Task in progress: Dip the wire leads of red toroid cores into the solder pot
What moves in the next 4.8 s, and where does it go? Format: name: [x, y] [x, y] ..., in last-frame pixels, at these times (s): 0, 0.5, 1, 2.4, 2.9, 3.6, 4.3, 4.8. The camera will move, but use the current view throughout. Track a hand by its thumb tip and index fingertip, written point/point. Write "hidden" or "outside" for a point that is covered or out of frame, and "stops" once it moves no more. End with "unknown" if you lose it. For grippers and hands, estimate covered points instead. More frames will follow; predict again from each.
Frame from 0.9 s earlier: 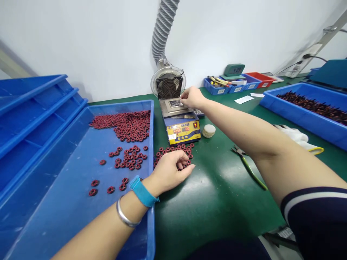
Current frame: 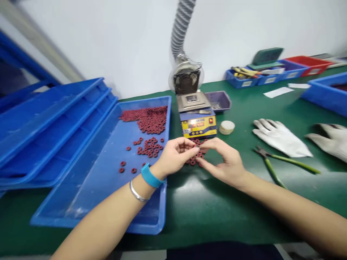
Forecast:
red toroid core: [198, 148] [120, 154] hidden hidden hidden hidden hidden hidden
red toroid core: hidden hidden hidden [219, 159] [222, 161] [223, 164] [223, 114] [190, 83]
red toroid core: [121, 170] [121, 170] [122, 170] [136, 162] stops
left hand: [201, 149]/[196, 147] [125, 156]/[122, 155] [132, 161]/[122, 157] [219, 161]/[213, 163] [214, 156]/[211, 164] [225, 159]/[209, 169] [206, 136]/[197, 150] [209, 147]/[201, 155]
right hand: [201, 158]/[200, 153] [224, 161]/[222, 156] [218, 162]/[218, 157] [218, 165]/[215, 161] [217, 167]/[216, 161] [219, 173]/[216, 168] [219, 116]/[218, 113] [191, 87]/[193, 86]

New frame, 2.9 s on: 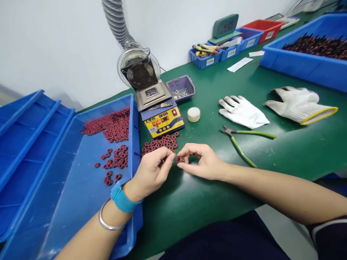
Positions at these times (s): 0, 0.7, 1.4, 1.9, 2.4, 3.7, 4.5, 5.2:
red toroid core: [181, 160] [179, 164] [169, 109] [143, 74] [145, 86] [156, 136] [86, 189] [93, 191]
left hand: [174, 155]/[173, 164] [183, 157]/[170, 172] [156, 139]/[154, 154] [167, 147]/[161, 158] [171, 151]/[163, 160] [157, 140]/[155, 142] [91, 187]/[90, 188] [172, 164]/[162, 152]
right hand: [179, 166]/[178, 159] [175, 176]/[178, 167] [165, 111]/[168, 107] [142, 81]/[144, 79] [144, 87]/[145, 86] [152, 142]/[154, 135] [180, 139]/[180, 132] [174, 158]/[175, 152]

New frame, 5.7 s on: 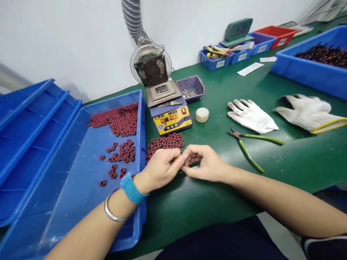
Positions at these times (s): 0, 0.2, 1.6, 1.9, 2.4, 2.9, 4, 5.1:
red toroid core: [183, 162] [184, 162] hidden [159, 84] [153, 109] [171, 146] hidden [99, 183]
red toroid core: hidden hidden hidden hidden hidden hidden [182, 150] [185, 129]
left hand: [187, 156]/[176, 168] [171, 144]/[163, 161] [180, 154]/[171, 160] [180, 155]/[172, 159] [171, 141]/[166, 144] [171, 145]/[164, 143] [161, 163]/[153, 157] [173, 145]/[166, 161]

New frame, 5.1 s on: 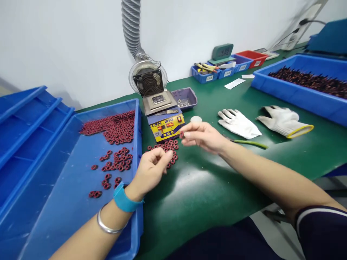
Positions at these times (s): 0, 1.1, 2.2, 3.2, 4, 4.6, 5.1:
red toroid core: [182, 135] [154, 96] [156, 97] [159, 97] [170, 153] hidden hidden
left hand: [172, 151]/[165, 166] [184, 174]/[173, 175] [183, 175]/[174, 175] [182, 174]/[172, 174] [178, 157]/[170, 155] unknown
right hand: [182, 135]/[181, 130] [156, 98]/[154, 96] [156, 100]/[157, 98] [160, 100]/[160, 99] [170, 160]/[169, 157] [274, 248]/[271, 249] [216, 219]/[216, 219]

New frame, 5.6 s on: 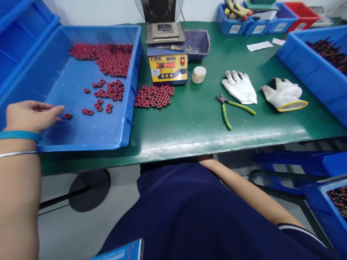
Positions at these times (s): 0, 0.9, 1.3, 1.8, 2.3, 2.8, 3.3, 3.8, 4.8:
red toroid core: hidden hidden hidden [176, 91] [180, 89] [186, 79] [178, 84] [177, 88] [182, 76]
left hand: [66, 113]/[59, 113] [52, 101]/[39, 98] [28, 89]/[18, 86] [185, 98]/[168, 94] [178, 77]/[168, 96] [160, 61]/[158, 74] [175, 86]/[171, 85] [177, 80]/[172, 84] [171, 85]/[167, 82]
right hand: [186, 153]/[186, 152] [194, 126]/[193, 125] [165, 106]/[168, 102] [172, 94]/[178, 92] [177, 95]/[181, 94] [185, 79]/[184, 84] [181, 79]/[177, 90] [179, 84]/[175, 93] [185, 67]/[178, 83]

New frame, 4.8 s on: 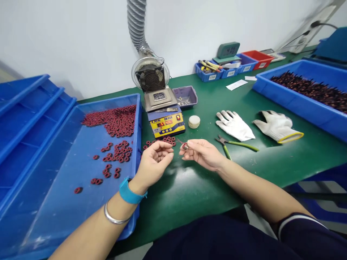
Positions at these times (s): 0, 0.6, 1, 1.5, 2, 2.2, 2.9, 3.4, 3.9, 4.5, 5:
red toroid core: [185, 147] [184, 153] [185, 154] [185, 154] [184, 157] [183, 158] [183, 156] [183, 157] [184, 156] [184, 155] [167, 90]
left hand: [176, 154]/[172, 148] [174, 156]/[172, 150] [175, 155]/[175, 156] [177, 157]/[174, 161] [176, 157]/[175, 160] [177, 157]/[174, 162] [174, 158]/[173, 153] [175, 156]/[175, 155] [174, 157]/[172, 161] [171, 152]/[169, 151] [173, 155]/[172, 153]
right hand: [187, 143]/[182, 150] [183, 158]/[183, 155] [184, 159]/[183, 154] [184, 159]/[184, 154] [184, 161]/[184, 158] [184, 162]/[183, 159] [183, 161]/[183, 155] [183, 162]/[182, 157] [183, 161]/[183, 156] [184, 156]/[182, 155] [166, 92]/[168, 93]

